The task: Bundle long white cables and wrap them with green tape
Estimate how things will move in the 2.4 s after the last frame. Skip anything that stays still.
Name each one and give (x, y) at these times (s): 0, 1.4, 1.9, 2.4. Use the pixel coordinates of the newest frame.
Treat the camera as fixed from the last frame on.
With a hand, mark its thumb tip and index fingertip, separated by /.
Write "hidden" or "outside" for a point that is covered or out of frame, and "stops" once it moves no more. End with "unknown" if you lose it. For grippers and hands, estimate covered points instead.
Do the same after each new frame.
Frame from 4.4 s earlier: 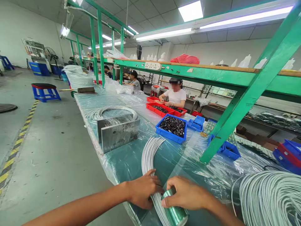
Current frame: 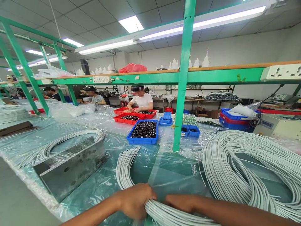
bundle of white cables: (153, 208) (146, 202) (147, 198) (146, 198)
left hand: (141, 214)/(144, 207) (139, 218)/(154, 203) (138, 208)/(153, 203) (139, 209)/(153, 196)

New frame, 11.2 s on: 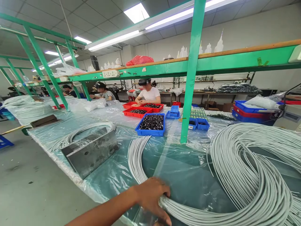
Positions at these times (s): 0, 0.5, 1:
bundle of white cables: (167, 203) (173, 198) (177, 204)
left hand: outside/(171, 199) (176, 217)/(166, 196) (166, 205)/(166, 190)

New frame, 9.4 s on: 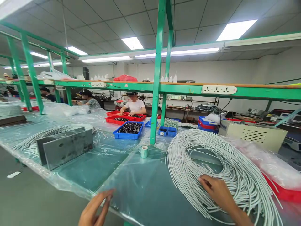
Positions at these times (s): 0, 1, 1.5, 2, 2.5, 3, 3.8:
green tape roll: (144, 151) (144, 147) (144, 148) (144, 148) (142, 149) (145, 150) (143, 144)
right hand: (199, 178)/(202, 185) (213, 173)/(214, 181) unknown

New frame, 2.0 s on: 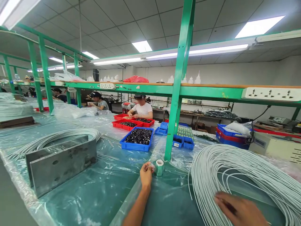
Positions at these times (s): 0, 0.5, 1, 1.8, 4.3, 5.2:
green tape roll: (159, 168) (157, 168) (161, 170) (159, 162) stops
bundle of white cables: hidden hidden hidden hidden (241, 138) outside
left hand: (150, 161)/(151, 162) (150, 162)/(151, 163) (152, 166)/(152, 161) (143, 159)/(144, 157) (242, 150)/(232, 141) (293, 99)/(291, 99)
right hand: (216, 200)/(215, 200) (155, 174)/(154, 160) (159, 174)/(156, 160) (190, 152)/(183, 144) (244, 135)/(236, 131) outside

